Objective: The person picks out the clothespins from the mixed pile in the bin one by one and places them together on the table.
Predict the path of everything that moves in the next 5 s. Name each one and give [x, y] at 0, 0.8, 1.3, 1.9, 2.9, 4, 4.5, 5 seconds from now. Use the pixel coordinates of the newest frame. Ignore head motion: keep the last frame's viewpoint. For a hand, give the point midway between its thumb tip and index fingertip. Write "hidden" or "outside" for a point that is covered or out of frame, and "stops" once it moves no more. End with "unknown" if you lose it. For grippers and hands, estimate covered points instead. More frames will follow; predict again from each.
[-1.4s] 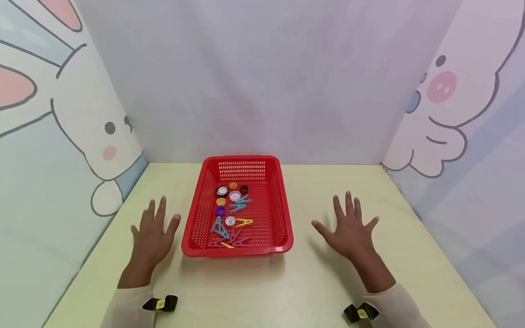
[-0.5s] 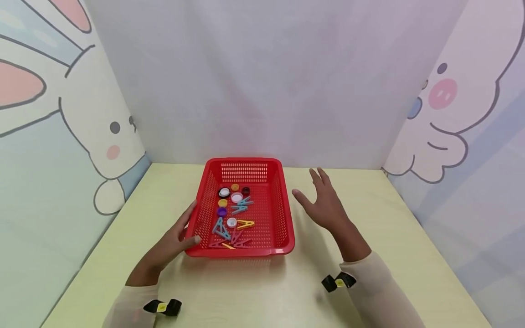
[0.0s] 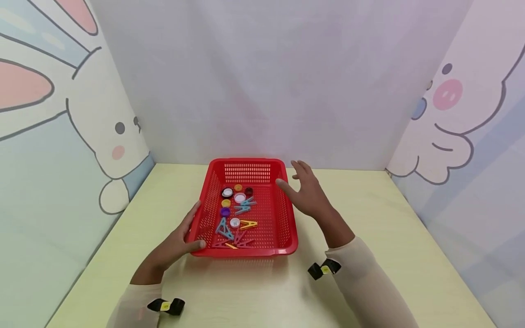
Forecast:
right hand: [284, 173] [248, 191] [248, 205] [249, 213] [250, 218] [248, 211] stops

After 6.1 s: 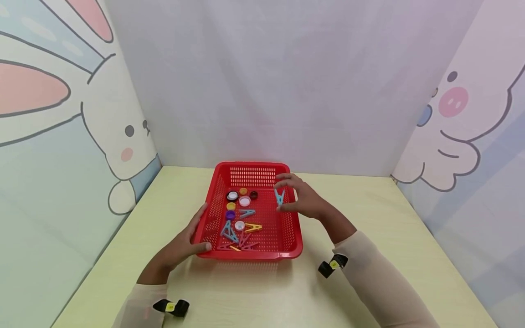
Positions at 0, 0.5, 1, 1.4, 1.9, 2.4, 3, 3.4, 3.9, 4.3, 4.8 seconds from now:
light blue clothespin: [280, 198] [296, 196] [309, 196] [311, 200] [311, 203] [305, 210] stops
left hand: [208, 226] [207, 224] [207, 224] [207, 220] [207, 220] [206, 220] [206, 222] [209, 217] [216, 217] [218, 220] [213, 220]
right hand: [275, 201] [292, 198] [306, 198] [308, 202] [309, 204] [302, 212] stops

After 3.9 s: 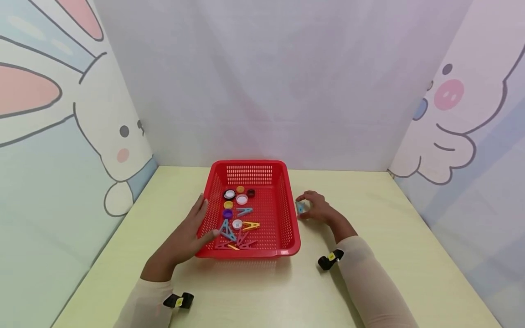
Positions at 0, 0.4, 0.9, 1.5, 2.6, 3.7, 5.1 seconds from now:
right hand: [298, 212] [298, 211] [298, 211] [301, 207] [283, 185] [254, 192] [243, 207]

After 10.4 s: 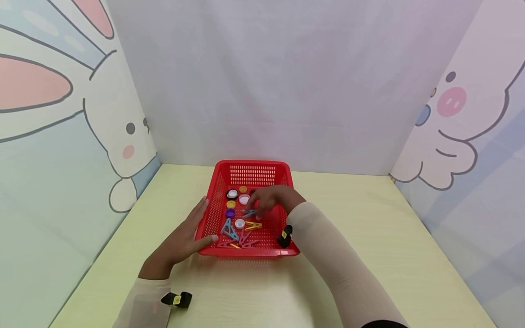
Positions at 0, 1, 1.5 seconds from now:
light blue clothespin: [250, 213] [250, 208] [245, 202]
right hand: [251, 219] [250, 214] [245, 207]

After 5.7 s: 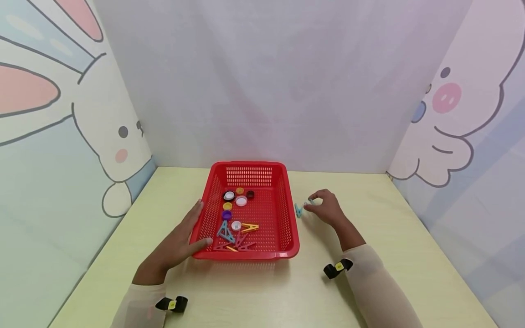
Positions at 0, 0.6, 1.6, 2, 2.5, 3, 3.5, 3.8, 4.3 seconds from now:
light blue clothespin: [310, 202] [311, 207] [313, 208] stops
right hand: [309, 205] [309, 212] [308, 213] [319, 215] [322, 217] [322, 219] [315, 214] stops

